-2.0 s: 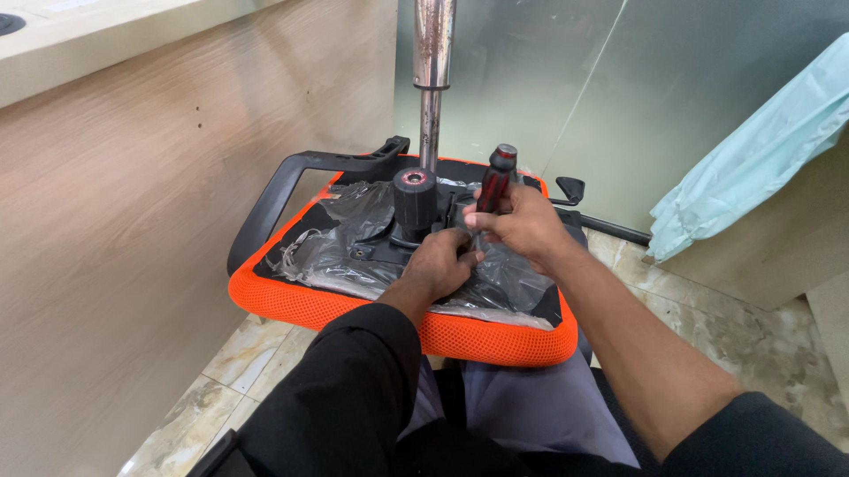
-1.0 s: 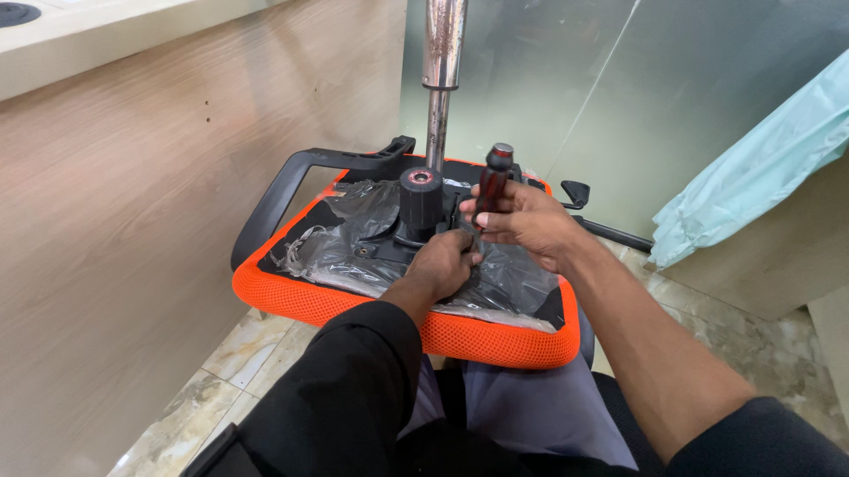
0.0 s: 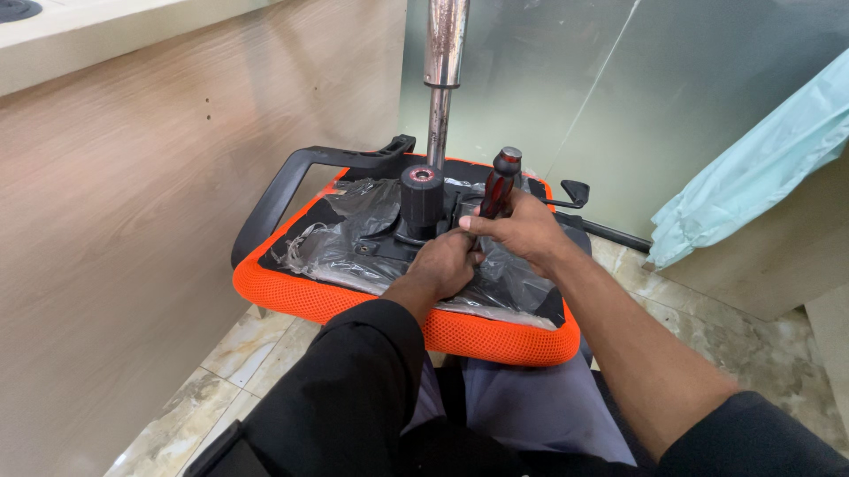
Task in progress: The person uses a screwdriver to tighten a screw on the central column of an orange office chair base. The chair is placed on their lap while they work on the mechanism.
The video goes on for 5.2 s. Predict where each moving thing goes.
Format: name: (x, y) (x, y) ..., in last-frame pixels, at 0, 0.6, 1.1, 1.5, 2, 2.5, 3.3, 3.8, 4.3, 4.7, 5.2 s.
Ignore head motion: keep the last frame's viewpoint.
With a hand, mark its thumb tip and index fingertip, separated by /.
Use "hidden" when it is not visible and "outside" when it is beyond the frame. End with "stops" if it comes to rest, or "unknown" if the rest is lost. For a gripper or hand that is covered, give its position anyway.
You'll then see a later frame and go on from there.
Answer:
red and black screwdriver: (494, 199) (504, 200) (528, 203) (520, 199) (523, 203) (525, 203) (529, 206) (533, 209) (519, 208) (527, 206) (515, 197)
right hand: (468, 223)/(481, 205) (470, 213)/(484, 209) (497, 198)/(514, 196) (500, 207)/(508, 196) (508, 213)/(513, 195) (495, 206)/(515, 190) (500, 211)/(524, 192) (502, 209)/(520, 213) (481, 212)/(499, 212) (508, 206)/(518, 196) (505, 205)/(515, 185)

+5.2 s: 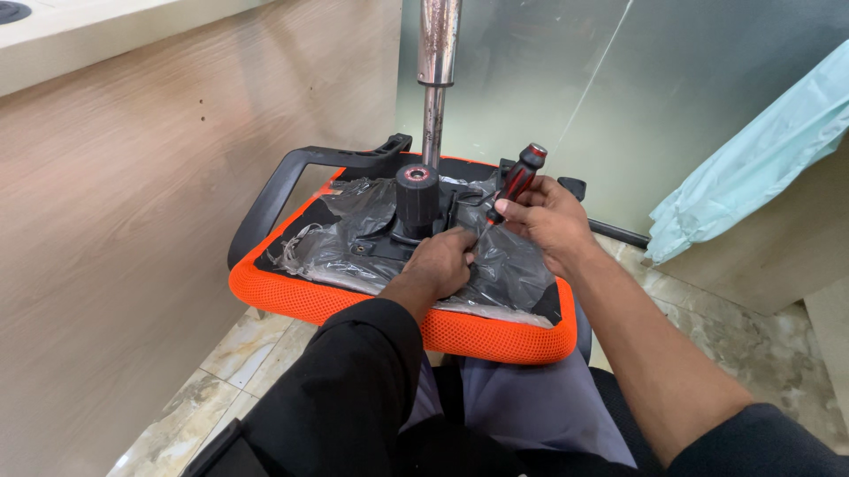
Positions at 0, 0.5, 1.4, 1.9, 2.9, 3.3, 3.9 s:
red and black screwdriver: (509, 195) (520, 200) (528, 205) (512, 196) (523, 203) stops
right hand: (499, 203)/(509, 182) (502, 206)/(509, 180) (500, 206)/(511, 205) (491, 204)/(504, 196) (498, 206)/(513, 202) (505, 206)/(507, 186) (503, 203)/(511, 191)

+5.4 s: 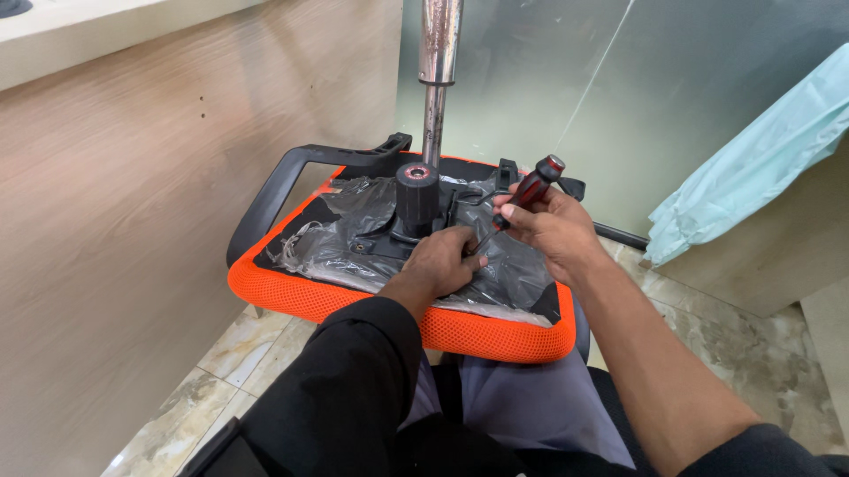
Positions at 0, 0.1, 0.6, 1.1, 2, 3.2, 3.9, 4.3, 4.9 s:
red and black screwdriver: (520, 201) (518, 202) (522, 202) (503, 195) (526, 204) stops
right hand: (507, 208)/(511, 189) (500, 211)/(509, 201) (502, 207)/(512, 201) (496, 208)/(499, 188) (510, 200)/(514, 192) (507, 204)/(517, 192) (512, 202)/(527, 207) (512, 202)/(516, 176) (509, 197)/(521, 192)

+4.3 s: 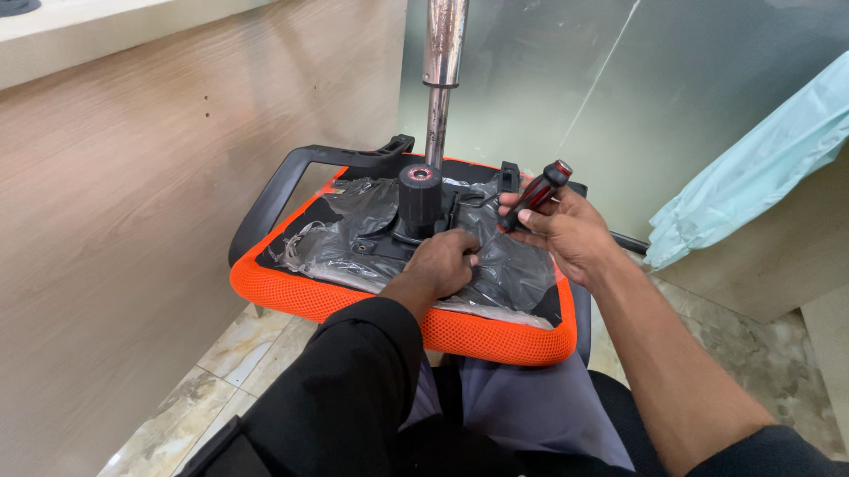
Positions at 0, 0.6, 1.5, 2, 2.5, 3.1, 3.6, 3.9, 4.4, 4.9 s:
right hand: (515, 206)/(519, 180) (511, 201)/(523, 196) (511, 207)/(514, 190) (512, 204)/(519, 183) (514, 207)/(517, 186) (512, 203)/(517, 183) (517, 204)/(523, 186) (511, 210)/(524, 214) (512, 204)/(524, 209) (507, 205)/(518, 210)

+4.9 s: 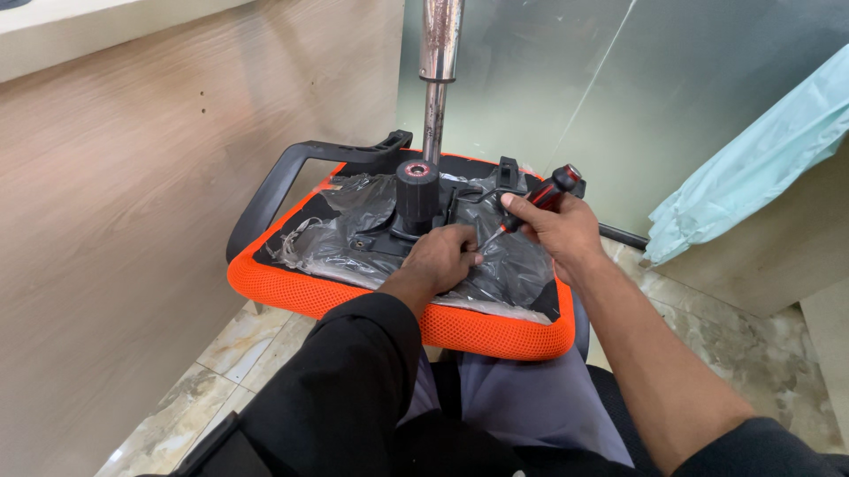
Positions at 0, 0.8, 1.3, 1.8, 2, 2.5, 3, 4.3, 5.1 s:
right hand: (505, 200)/(517, 205) (515, 201)/(521, 177) (518, 202)/(523, 181) (516, 201)/(520, 185) (509, 201)/(523, 194) (504, 206)/(515, 189) (508, 203)/(521, 194) (513, 200)/(528, 201) (513, 206)/(519, 191)

